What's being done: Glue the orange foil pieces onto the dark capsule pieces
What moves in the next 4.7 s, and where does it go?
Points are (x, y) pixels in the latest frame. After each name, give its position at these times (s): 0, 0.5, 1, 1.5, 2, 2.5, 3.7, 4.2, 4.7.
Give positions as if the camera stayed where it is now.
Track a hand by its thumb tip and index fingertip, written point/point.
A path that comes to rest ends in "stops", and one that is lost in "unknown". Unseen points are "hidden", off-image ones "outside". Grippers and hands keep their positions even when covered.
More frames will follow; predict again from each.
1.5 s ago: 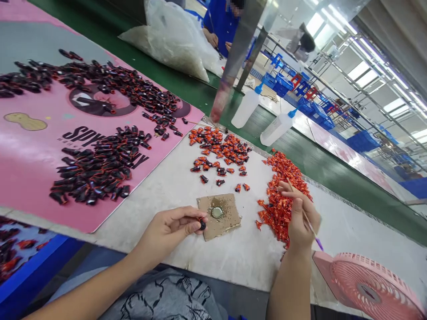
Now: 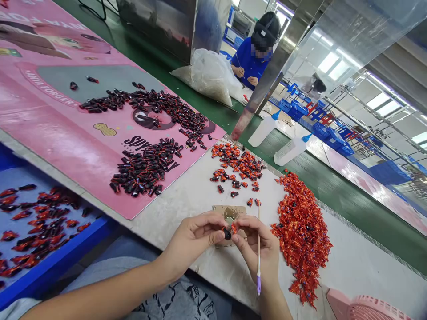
thin wooden glue stick with purple end: (259, 251) (250, 253) (247, 261) (250, 257) (252, 257) (247, 256) (270, 240) (272, 241) (256, 236)
dark capsule piece: (227, 234) (226, 236) (224, 242) (226, 238) (224, 237) (230, 245) hidden hidden hidden
orange foil piece: (233, 228) (229, 237) (226, 244) (226, 238) (222, 233) (228, 242) hidden hidden hidden
left hand: (232, 235)/(227, 230) (232, 234)/(227, 232) (224, 236)/(230, 255) (230, 235)/(223, 248) (228, 221)/(220, 247) (241, 231)/(226, 247) (168, 165)/(167, 170) (168, 187)/(169, 192) (204, 206)/(201, 207)
right hand: (232, 234)/(236, 224) (225, 242)/(226, 235) (226, 244)/(222, 247) (227, 243)/(225, 236) (228, 246)/(230, 228) (224, 246)/(225, 239) (273, 232)/(253, 201) (266, 218)/(244, 223) (249, 216)/(237, 231)

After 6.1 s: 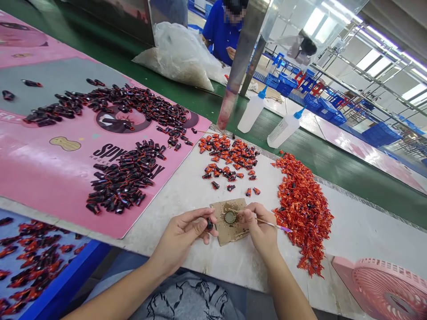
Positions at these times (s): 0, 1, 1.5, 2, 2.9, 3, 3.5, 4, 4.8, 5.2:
thin wooden glue stick with purple end: (262, 221) (251, 229) (248, 236) (262, 235) (258, 232) (258, 232) (301, 207) (287, 200) (246, 246) (244, 254)
dark capsule piece: (209, 225) (211, 224) (215, 235) (217, 232) (216, 232) (216, 232) (216, 231) (216, 234) (216, 228) (219, 232)
orange foil piece: hidden hidden hidden hidden hidden hidden hidden hidden (227, 222) (222, 231)
left hand: (214, 221)/(215, 212) (217, 221)/(214, 216) (222, 235)/(218, 233) (225, 230)/(219, 225) (223, 232)/(222, 225) (223, 232)/(222, 225) (222, 233)/(220, 225) (219, 236)/(217, 228) (216, 227)/(219, 219) (226, 232)/(224, 224)
right hand: (244, 207)/(238, 219) (236, 227)/(225, 231) (226, 235)/(222, 246) (244, 233)/(230, 240) (242, 230)/(228, 237) (241, 232)/(227, 238) (284, 197)/(287, 205) (281, 197)/(279, 203) (232, 227)/(224, 220) (225, 241)/(219, 227)

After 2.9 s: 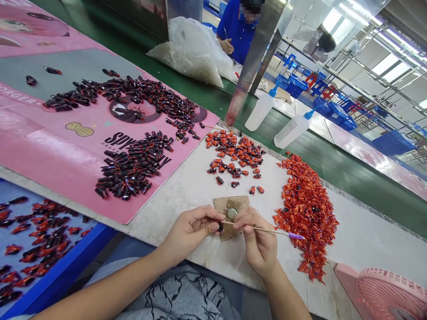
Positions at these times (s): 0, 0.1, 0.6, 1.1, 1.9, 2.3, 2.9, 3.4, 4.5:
thin wooden glue stick with purple end: (263, 229) (263, 229) (308, 208) (292, 202) (250, 243) (247, 249) (244, 258) (248, 256) (249, 251)
dark capsule piece: (220, 227) (219, 226) (219, 225) (219, 229) (220, 222) (223, 226) (222, 242) (226, 247) (225, 239)
orange foil piece: hidden hidden hidden hidden (231, 217) (226, 225) (225, 244) (230, 248) (228, 240)
left hand: (226, 227)/(226, 220) (226, 227)/(226, 220) (225, 228)/(223, 219) (223, 230)/(220, 223) (220, 220)/(223, 214) (230, 226)/(228, 218) (213, 232)/(223, 247) (217, 242)/(216, 260) (225, 232)/(214, 253)
right hand: (246, 226)/(231, 232) (245, 227)/(230, 233) (290, 198)/(292, 206) (286, 198)/(284, 204) (236, 222)/(228, 214) (228, 236)/(224, 221) (228, 245)/(220, 233) (229, 246)/(218, 240) (224, 243)/(222, 238)

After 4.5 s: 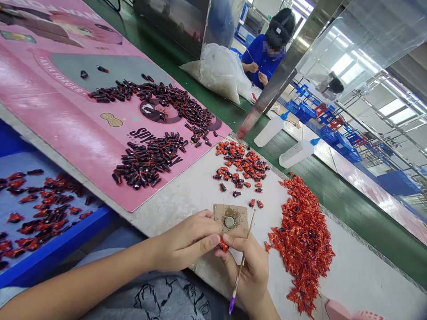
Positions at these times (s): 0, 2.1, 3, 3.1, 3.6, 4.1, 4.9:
thin wooden glue stick with purple end: (243, 260) (264, 236) (253, 225) (256, 226) (262, 238) (258, 242) (249, 223)
dark capsule piece: hidden hidden (213, 218) (213, 218) (218, 227) (218, 230) (223, 231)
left hand: (223, 236)/(208, 257) (147, 176)/(165, 181) (217, 215)/(216, 210) (217, 217)/(216, 213) (225, 226)/(223, 220) (225, 230)/(223, 227) (229, 232)/(227, 227)
right hand: (220, 248)/(219, 243) (245, 221)/(238, 218) (236, 222)/(228, 229) (238, 221)/(229, 226) (242, 231)/(229, 234) (234, 233)/(224, 240) (239, 224)/(231, 232)

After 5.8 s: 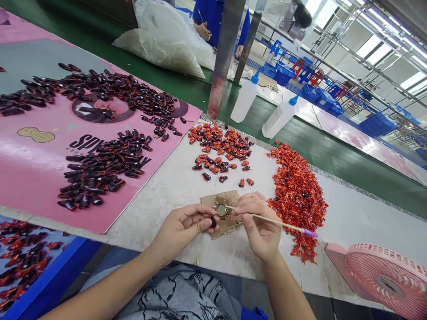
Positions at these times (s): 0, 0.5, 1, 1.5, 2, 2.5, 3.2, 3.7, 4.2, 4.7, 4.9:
thin wooden glue stick with purple end: (272, 221) (289, 195) (276, 188) (244, 236) (240, 236) (233, 243) (230, 242) (241, 254) (239, 230) (246, 227) (246, 224)
dark capsule piece: (213, 222) (211, 223) (209, 224) (216, 210) (222, 207) (220, 214) (219, 220) (226, 230) (211, 195) (207, 175) (207, 175)
orange foil piece: hidden hidden hidden (218, 204) (219, 205) (217, 215) (214, 221) (224, 229) (212, 194) (205, 171) hidden
left hand: (220, 223)/(216, 215) (220, 224)/(215, 217) (216, 227)/(212, 218) (215, 215)/(212, 209) (221, 212)/(218, 206) (217, 213)/(220, 218) (214, 223)/(202, 236) (219, 234)/(212, 241) (210, 196)/(210, 201) (206, 173)/(203, 178) (209, 166)/(207, 171)
right hand: (245, 213)/(232, 215) (285, 184)/(280, 180) (274, 182)/(269, 180) (222, 211)/(219, 207) (223, 212)/(216, 211) (219, 220)/(213, 220) (213, 227)/(209, 224) (218, 234)/(217, 245) (224, 211)/(219, 199) (232, 205)/(227, 193) (233, 204)/(227, 193)

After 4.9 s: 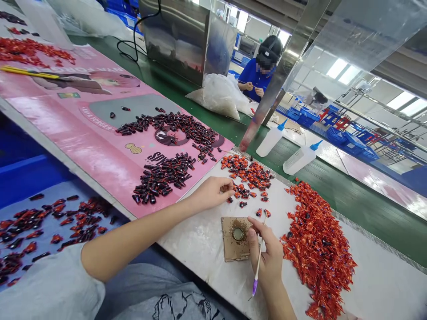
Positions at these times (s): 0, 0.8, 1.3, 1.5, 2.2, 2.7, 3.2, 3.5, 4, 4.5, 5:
thin wooden glue stick with purple end: (260, 254) (272, 263) (262, 229) (257, 230) (254, 231) (270, 233) (270, 241) (267, 243) (261, 242) (254, 231) (269, 245)
dark capsule piece: hidden hidden hidden hidden (223, 236) (226, 236) (229, 240) (228, 239) (229, 245) (229, 241) (230, 241)
left hand: (234, 192)/(231, 196) (179, 188)/(188, 190) (183, 190)/(193, 191) (195, 204)/(207, 204) (225, 234)/(228, 227) (229, 234)/(229, 229) (234, 239)/(229, 235) (234, 238)/(230, 235) (235, 245)/(231, 241) (234, 239)/(230, 235) (235, 239)/(231, 236)
right hand: (249, 231)/(246, 220) (260, 232)/(257, 226) (250, 228)/(243, 237) (247, 229)/(241, 241) (244, 230)/(239, 240) (253, 228)/(245, 237) (255, 237)/(242, 244) (253, 238)/(239, 246) (248, 242)/(234, 254) (247, 231)/(240, 241) (255, 241)/(241, 249)

